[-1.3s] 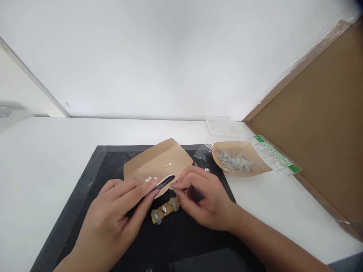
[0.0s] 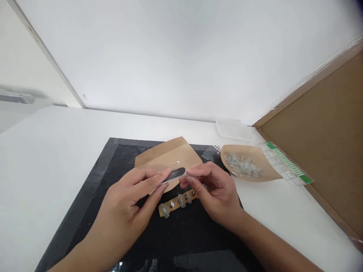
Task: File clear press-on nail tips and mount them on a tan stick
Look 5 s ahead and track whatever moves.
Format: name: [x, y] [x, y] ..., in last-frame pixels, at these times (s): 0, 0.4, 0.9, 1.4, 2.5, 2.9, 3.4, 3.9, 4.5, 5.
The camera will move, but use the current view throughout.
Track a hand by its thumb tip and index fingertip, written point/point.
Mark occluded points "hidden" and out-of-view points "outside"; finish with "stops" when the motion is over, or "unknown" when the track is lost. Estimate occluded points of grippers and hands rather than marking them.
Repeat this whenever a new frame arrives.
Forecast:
black nail file: [162, 182] [164, 178] [171, 179] [170, 177] [171, 177] [172, 176] [172, 176] [173, 175] [167, 169] [121, 152]
left hand: [163, 185]/[174, 172] [164, 184]/[163, 196] [162, 188]/[168, 177] [163, 187]/[167, 177] [159, 188]/[168, 176] [158, 188]/[168, 175] [158, 189]/[168, 176] [156, 189]/[169, 175] [155, 180]/[160, 169] [118, 161]/[117, 165]
right hand: [189, 178]/[188, 175] [187, 180]/[189, 184] [186, 178]/[185, 184] [185, 176]/[183, 184] [181, 175]/[181, 186] [182, 175]/[181, 185] [184, 175]/[182, 185] [185, 175]/[183, 185] [184, 175]/[184, 185] [188, 174]/[194, 183]

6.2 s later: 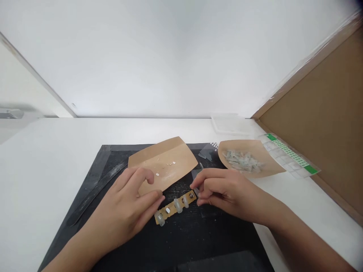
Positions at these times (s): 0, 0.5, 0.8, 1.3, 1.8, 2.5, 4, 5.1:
left hand: [157, 195]/[158, 197] [152, 194]/[156, 195] [151, 193]/[157, 195] [150, 195]/[157, 198] [151, 193]/[156, 196] [149, 193]/[156, 197] [144, 192]/[158, 191] [139, 186]/[144, 159]
right hand: [202, 198]/[209, 205] [198, 199]/[202, 208] [198, 199]/[202, 207] [197, 197]/[197, 206] [195, 210]/[196, 202] [191, 198]/[200, 199] [192, 196]/[199, 200] [204, 169]/[200, 160]

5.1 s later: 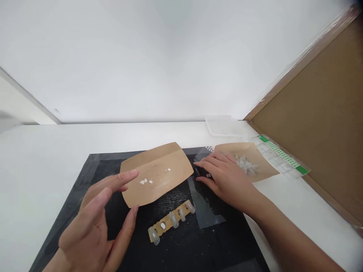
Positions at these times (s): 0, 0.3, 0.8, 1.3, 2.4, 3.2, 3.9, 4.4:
clear press-on nail tip: [197, 171] [197, 171] [196, 169] [169, 217] [163, 217] [158, 233] [161, 239] [160, 241]
left hand: [130, 203]/[133, 176] [130, 205]/[132, 189] [129, 206]/[140, 194] [146, 219]/[159, 204] [149, 215]/[161, 221] [143, 235]/[154, 248] [153, 238]/[158, 254] [154, 242]/[157, 259]
right hand: [200, 176]/[196, 166] [200, 173]/[197, 169] [201, 169]/[201, 172] [173, 221]/[173, 221] [171, 223]/[169, 224] [164, 248]/[165, 243] [166, 239]/[168, 245] [165, 248]/[167, 251]

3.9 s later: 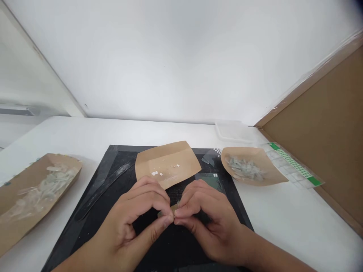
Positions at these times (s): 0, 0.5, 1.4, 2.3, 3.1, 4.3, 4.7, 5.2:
black nail file: [102, 188] [102, 188] [102, 188] [102, 188] [122, 166] [120, 166] [153, 192] [161, 187]
clear press-on nail tip: [174, 216] [173, 217] [176, 215] [176, 213] [177, 208] [186, 183] [179, 180] [175, 180]
left hand: [168, 215]/[172, 226] [169, 217]/[172, 229] [146, 191]/[149, 207] [154, 180]/[153, 185] [118, 165]/[118, 153] [129, 164]/[136, 157] [160, 186]/[172, 180] [159, 193]/[171, 192]
right hand: [178, 217]/[180, 220] [178, 222]/[181, 223] [182, 217]/[184, 220] [182, 215]/[184, 219] [184, 209]/[181, 207] [195, 181]/[187, 183] [183, 182]/[182, 187] [176, 182]/[179, 193]

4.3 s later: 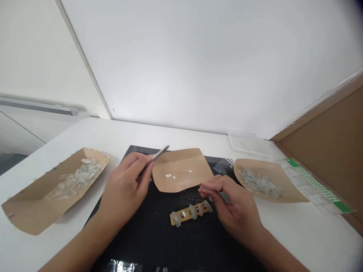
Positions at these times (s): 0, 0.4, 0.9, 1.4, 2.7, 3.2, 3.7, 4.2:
black nail file: [146, 164] [173, 190] [180, 187] [183, 183] [142, 164] [142, 167] [133, 180] [133, 180]
clear press-on nail tip: [201, 187] [195, 184] [191, 183] [192, 179] [196, 181] [203, 185] [196, 198] [189, 202]
left hand: [152, 163]/[156, 158] [177, 187]/[188, 183] [176, 193]/[187, 194] [176, 194]/[187, 192] [145, 164]/[142, 157] [141, 166]/[138, 165] [178, 191]/[184, 187] [185, 201]/[188, 204]
right hand: [209, 187]/[202, 187] [198, 186]/[198, 190] [191, 186]/[194, 196] [192, 184]/[195, 195] [199, 181]/[203, 187] [206, 184]/[216, 197] [204, 199]/[208, 211] [195, 203]/[203, 216]

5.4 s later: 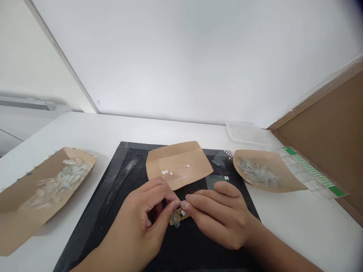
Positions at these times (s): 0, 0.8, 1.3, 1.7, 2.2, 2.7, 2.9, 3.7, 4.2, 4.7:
clear press-on nail tip: [182, 203] [187, 204] [188, 201] [189, 202] [189, 205] [185, 201] [187, 198] [206, 181] [217, 172] [216, 177]
left hand: [177, 202]/[178, 214] [163, 189]/[168, 192] [171, 193]/[182, 189] [178, 203]/[188, 203] [177, 205]/[185, 210] [176, 201]/[179, 203] [173, 196]/[177, 197] [161, 177]/[162, 177] [162, 178]/[165, 180] [182, 207]/[189, 203]
right hand: [190, 204]/[196, 217] [195, 205]/[200, 217] [197, 201]/[204, 215] [192, 202]/[202, 209] [190, 203]/[203, 212] [192, 201]/[205, 216] [191, 199]/[207, 215] [210, 183]/[219, 192] [222, 172]/[226, 178] [222, 175]/[225, 179]

